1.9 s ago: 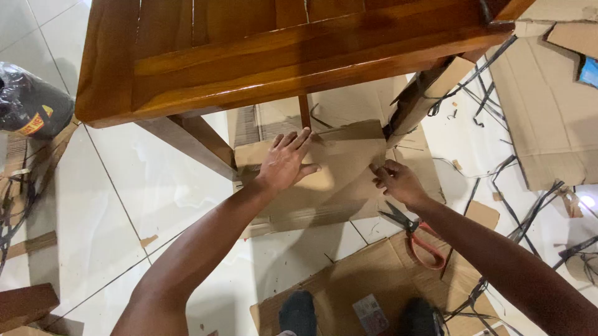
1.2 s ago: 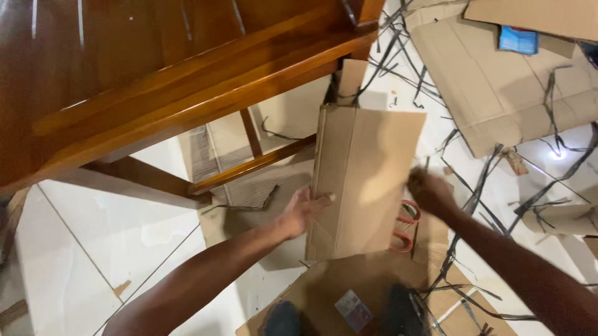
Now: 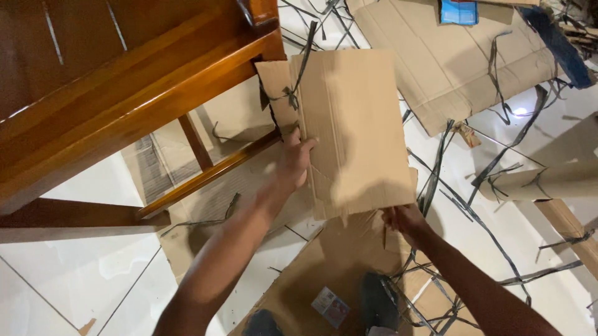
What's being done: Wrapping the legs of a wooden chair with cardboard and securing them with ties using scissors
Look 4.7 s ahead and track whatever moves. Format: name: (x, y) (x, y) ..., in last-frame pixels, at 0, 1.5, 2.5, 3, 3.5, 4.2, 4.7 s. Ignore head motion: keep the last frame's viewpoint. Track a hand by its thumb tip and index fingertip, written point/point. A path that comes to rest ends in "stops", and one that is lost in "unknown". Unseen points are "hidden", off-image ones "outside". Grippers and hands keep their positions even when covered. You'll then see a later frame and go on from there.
orange-handled scissors: (389, 220) (367, 250) (365, 247) (366, 250) (365, 239) (362, 236) (363, 231)
brown cardboard sheet: (353, 133) (344, 152) (344, 148) (346, 152) (349, 154) (352, 158) (354, 161)
left hand: (318, 142)/(313, 126) (330, 200)/(331, 198) (331, 197)/(332, 193) (330, 199)/(329, 194) (334, 201)/(336, 200) (334, 203)/(334, 202) (335, 208)/(336, 205)
right hand: (384, 208)/(384, 209) (367, 250)/(353, 238) (364, 247)/(351, 235) (365, 249)/(356, 243) (367, 242)/(357, 232) (363, 238)/(353, 229) (363, 226)/(357, 241)

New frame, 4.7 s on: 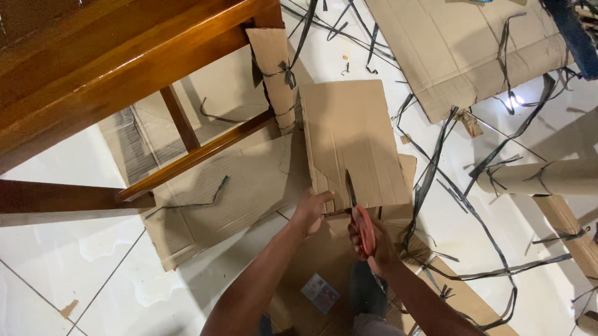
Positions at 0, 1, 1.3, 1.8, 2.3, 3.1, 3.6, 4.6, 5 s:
orange-handled scissors: (361, 219) (377, 240) (370, 229) (364, 221) (367, 220) (371, 209) (367, 223) (369, 213) (367, 217)
brown cardboard sheet: (353, 147) (349, 139) (348, 143) (360, 145) (362, 148) (370, 147) (367, 159) (368, 166) (364, 172)
left hand: (331, 195)/(333, 191) (327, 188)/(329, 186) (327, 193)/(329, 196) (340, 194)/(330, 197) (352, 199)/(340, 195) (355, 204)/(350, 204) (334, 174)/(323, 165) (342, 178)/(334, 178) (342, 165)/(320, 171)
right hand: (360, 214)/(353, 229) (380, 236)/(361, 233) (377, 222)/(355, 223) (354, 210)/(352, 215) (360, 207)/(361, 222) (362, 197)/(364, 219) (359, 211)/(355, 231) (355, 194)/(357, 197) (354, 199)/(348, 207)

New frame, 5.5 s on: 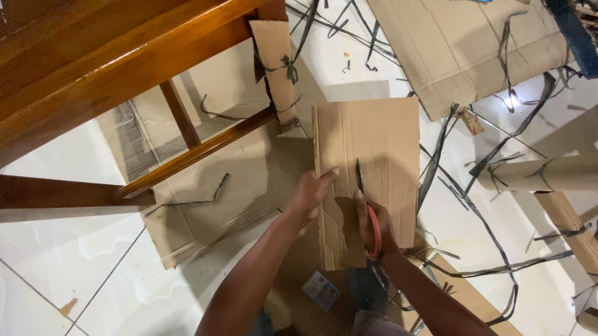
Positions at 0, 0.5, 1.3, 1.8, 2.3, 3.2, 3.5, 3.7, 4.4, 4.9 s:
orange-handled scissors: (368, 213) (372, 209) (375, 201) (377, 197) (381, 189) (384, 170) (403, 172) (420, 192) (440, 206) (436, 199)
brown cardboard sheet: (365, 179) (369, 188) (372, 197) (373, 204) (377, 207) (386, 207) (393, 208) (393, 208) (396, 205) (364, 141)
creased cardboard strip: hidden hidden hidden hidden hidden (349, 213) (318, 181) (316, 171) (309, 171) (309, 171)
left hand: (339, 171)/(331, 178) (341, 184)/(337, 184) (348, 189)/(345, 195) (353, 194)/(349, 197) (353, 197)/(351, 206) (345, 199)/(345, 195) (321, 174)/(307, 168) (311, 171)/(297, 158) (374, 220)/(366, 217) (356, 192)/(352, 194)
right hand: (358, 194)/(352, 210) (359, 188)/(353, 209) (363, 180)/(357, 205) (367, 181)/(359, 201) (364, 178)/(363, 187) (371, 154)/(366, 167) (383, 161)/(383, 164) (405, 185)/(414, 185) (423, 202)/(432, 199) (416, 190)/(428, 185)

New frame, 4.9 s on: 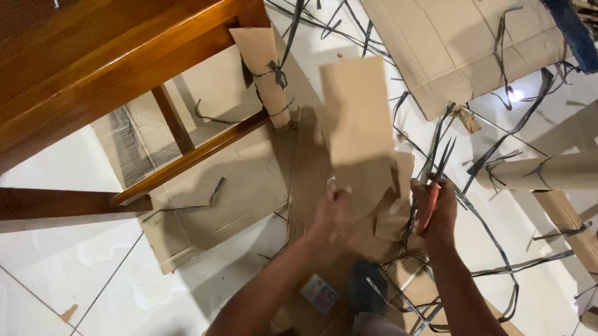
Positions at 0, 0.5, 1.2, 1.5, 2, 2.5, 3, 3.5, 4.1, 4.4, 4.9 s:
orange-handled scissors: (433, 191) (363, 237) (364, 228) (363, 230) (364, 224) (363, 222) (359, 234) (362, 225) (364, 215) stops
brown cardboard sheet: (359, 135) (325, 109) (338, 115) (340, 115) (351, 117) (350, 118) (332, 111) (351, 97) (359, 114) (357, 124) (353, 126)
left hand: (353, 187)/(349, 189) (319, 161)/(308, 156) (330, 166)/(332, 165) (328, 165)/(330, 162) (334, 167)/(338, 167) (334, 170)/(336, 161) (326, 165)/(328, 166) (324, 164)/(329, 169) (337, 169)/(336, 180) (335, 173)/(339, 169) (338, 176)/(329, 170)
right hand: (412, 183)/(425, 178) (358, 229)/(350, 225) (352, 213)/(352, 217) (350, 209)/(351, 220) (360, 206)/(349, 216) (351, 196)/(351, 211) (350, 214)/(344, 226) (351, 209)/(339, 223) (356, 199)/(345, 207) (355, 203)/(343, 210) (356, 203)/(353, 218)

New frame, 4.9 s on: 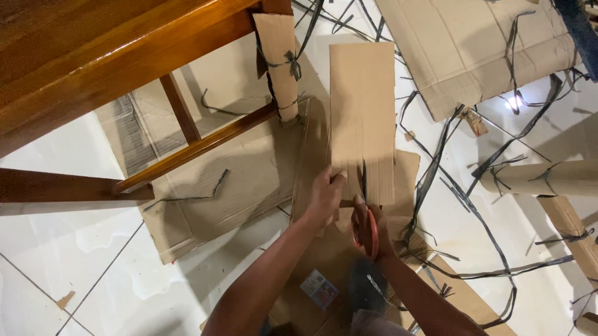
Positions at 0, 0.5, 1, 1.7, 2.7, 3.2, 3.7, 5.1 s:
orange-handled scissors: (368, 217) (371, 216) (372, 215) (378, 215) (373, 208) (376, 207) (378, 200) (399, 187)
brown cardboard sheet: (363, 124) (369, 123) (357, 128) (344, 111) (367, 136) (372, 145) (376, 148) (397, 149)
left hand: (345, 175)/(335, 168) (352, 176)/(336, 169) (354, 181)/(343, 169) (335, 164)/(318, 159) (351, 182)/(343, 175) (354, 196)/(356, 187) (356, 196)/(358, 193) (369, 208)/(371, 195)
right hand: (363, 202)/(358, 217) (366, 198)/(352, 210) (370, 205)/(367, 216) (370, 204)/(355, 223) (363, 195)/(357, 210) (371, 190)/(357, 207) (359, 181)/(352, 203) (385, 166)/(376, 193)

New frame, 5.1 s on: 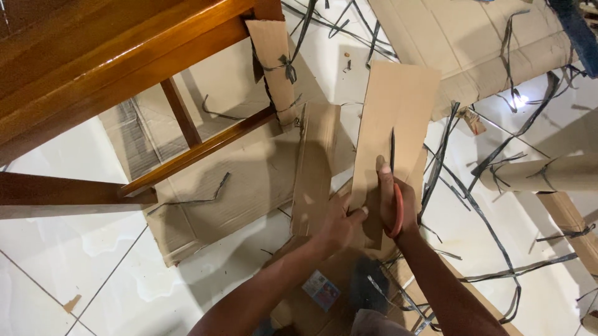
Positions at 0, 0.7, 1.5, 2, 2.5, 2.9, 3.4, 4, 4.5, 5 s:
orange-handled scissors: (395, 189) (372, 216) (376, 211) (380, 202) (383, 192) (387, 187) (390, 181) (390, 177) (394, 180) (373, 205)
brown cardboard sheet: (392, 151) (364, 197) (365, 202) (368, 207) (372, 209) (371, 211) (371, 214) (368, 216) (351, 201) (274, 187)
narrow cardboard offcut: hidden hidden hidden hidden hidden hidden hidden (397, 187) (377, 167) (377, 167)
left hand: (366, 210)/(368, 197) (348, 169)/(348, 173) (351, 182)/(346, 172) (352, 185)/(350, 182) (353, 187)/(357, 192) (356, 184)/(361, 188) (359, 188)/(361, 186) (359, 186)/(364, 192) (336, 176)/(341, 184) (271, 191)/(267, 188)
right hand: (381, 168)/(373, 195) (360, 203)/(353, 211) (363, 191)/(359, 212) (366, 178)/(361, 197) (370, 171)/(361, 188) (368, 161)/(362, 187) (375, 158)/(367, 164) (377, 151)/(370, 179) (384, 176)/(396, 166) (345, 177)/(349, 163)

